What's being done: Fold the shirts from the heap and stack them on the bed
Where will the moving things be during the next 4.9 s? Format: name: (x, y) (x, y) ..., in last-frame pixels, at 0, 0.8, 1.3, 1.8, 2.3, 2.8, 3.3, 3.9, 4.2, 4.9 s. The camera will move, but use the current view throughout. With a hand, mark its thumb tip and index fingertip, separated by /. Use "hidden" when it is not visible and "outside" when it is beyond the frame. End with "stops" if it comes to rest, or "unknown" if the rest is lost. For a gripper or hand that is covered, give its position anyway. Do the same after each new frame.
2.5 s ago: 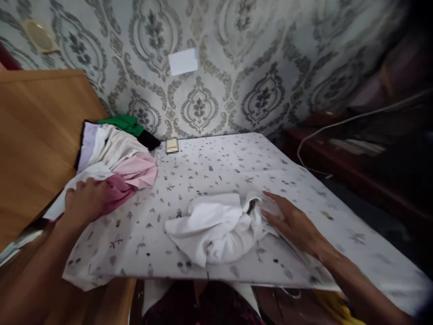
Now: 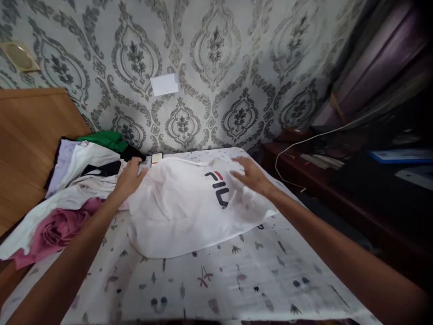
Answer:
white FILA T-shirt: (196, 206) (206, 218) (212, 247) (213, 237) (223, 235) (207, 225) (207, 217) (210, 213) stops
left hand: (147, 169)/(144, 165) (116, 267)/(103, 273) (212, 185)/(212, 189) (236, 172)/(240, 171) (246, 176)/(252, 169) (160, 177)/(162, 174) (149, 172)/(152, 170) (162, 188)/(161, 182) (162, 188)/(162, 183) (162, 187)/(157, 180)

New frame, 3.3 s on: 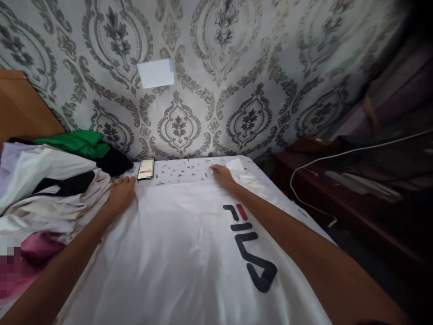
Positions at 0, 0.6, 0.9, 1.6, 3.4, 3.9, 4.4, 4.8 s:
white FILA T-shirt: (203, 253) (207, 248) (207, 247) (205, 246) (191, 291) (193, 292) (215, 288) (208, 290)
left hand: (131, 187)/(135, 183) (145, 211)/(146, 200) (145, 211)/(148, 200) (145, 208)/(141, 196) unknown
right hand: (216, 169)/(210, 166) (242, 174)/(241, 174) unknown

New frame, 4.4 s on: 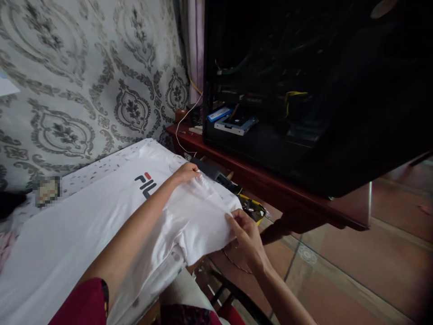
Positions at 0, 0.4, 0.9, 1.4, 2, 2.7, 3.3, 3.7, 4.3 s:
white FILA T-shirt: (118, 221) (119, 227) (137, 225) (137, 228) (141, 221) (131, 221) (133, 228) (133, 215) (138, 210)
left hand: (199, 174)/(195, 176) (199, 179)/(198, 171) (128, 245)/(124, 223) (79, 223)/(76, 213) (67, 221)/(62, 213) (50, 313)/(64, 282) (78, 250)/(80, 230) (54, 219)/(53, 212) (54, 204)/(56, 207)
right hand: (225, 212)/(230, 222) (231, 211)/(234, 209) (191, 196)/(191, 183) (148, 186)/(146, 178) (156, 173)/(157, 168) (169, 272)/(147, 273) (140, 201)/(135, 192) (152, 152)/(154, 154) unknown

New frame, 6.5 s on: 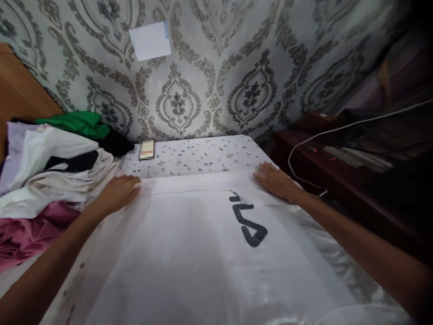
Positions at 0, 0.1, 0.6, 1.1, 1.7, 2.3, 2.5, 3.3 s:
white FILA T-shirt: (206, 235) (209, 235) (207, 238) (206, 243) (208, 236) (190, 241) (184, 250) (196, 244)
left hand: (139, 187)/(142, 184) (151, 183)/(152, 175) (209, 202)/(209, 199) (239, 200)/(238, 204) (214, 191)/(205, 174) (137, 195)/(132, 182) (136, 207)/(137, 193) (249, 199)/(246, 202)
right hand: (254, 177)/(255, 167) (251, 177)/(252, 166) (281, 212)/(268, 195) (302, 203)/(285, 200) (256, 176)/(262, 168) (269, 205)/(267, 191) (332, 294)/(315, 268) (306, 221)/(289, 208)

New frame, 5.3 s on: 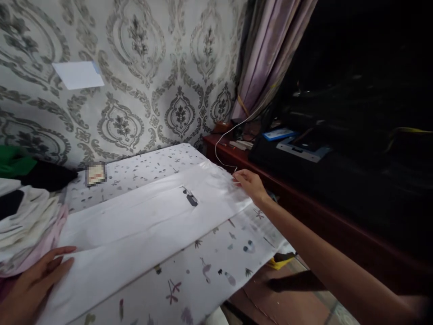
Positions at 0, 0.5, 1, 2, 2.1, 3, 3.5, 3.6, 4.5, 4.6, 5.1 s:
white FILA T-shirt: (159, 221) (160, 221) (157, 222) (155, 218) (156, 216) (156, 216) (162, 220) (166, 216) (166, 216) (168, 217) (171, 212)
right hand: (235, 174)/(234, 176) (212, 181)/(205, 179) (211, 178)/(206, 171) (261, 191)/(250, 184) (260, 195)/(251, 190) (255, 198)/(247, 193) (206, 183)/(203, 176) (206, 184)/(202, 176) (69, 322)/(70, 320) outside (87, 284)/(79, 285)

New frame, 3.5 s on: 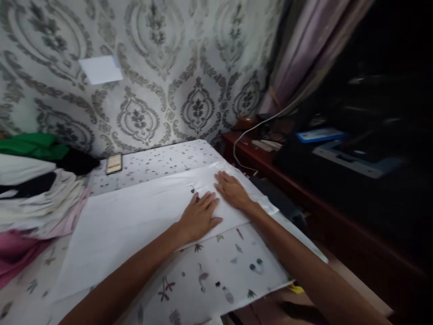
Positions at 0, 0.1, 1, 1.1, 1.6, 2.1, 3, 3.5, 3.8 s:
white FILA T-shirt: (166, 215) (169, 212) (168, 213) (170, 213) (173, 210) (188, 205) (192, 206) stops
left hand: (222, 218)/(220, 199) (215, 227)/(213, 205) (84, 204)/(91, 195) (89, 198)/(97, 191) (98, 187)/(103, 184) (161, 178)/(158, 177) (171, 171)/(171, 173) (176, 171)/(175, 172) (168, 180)/(170, 170)
right hand: (216, 184)/(213, 176) (216, 185)/(213, 176) (75, 289)/(76, 287) (65, 292)/(66, 290) (89, 262)/(83, 261) (162, 249)/(161, 241) (191, 228)/(193, 230) (193, 228)/(196, 229) (199, 228)/(197, 220)

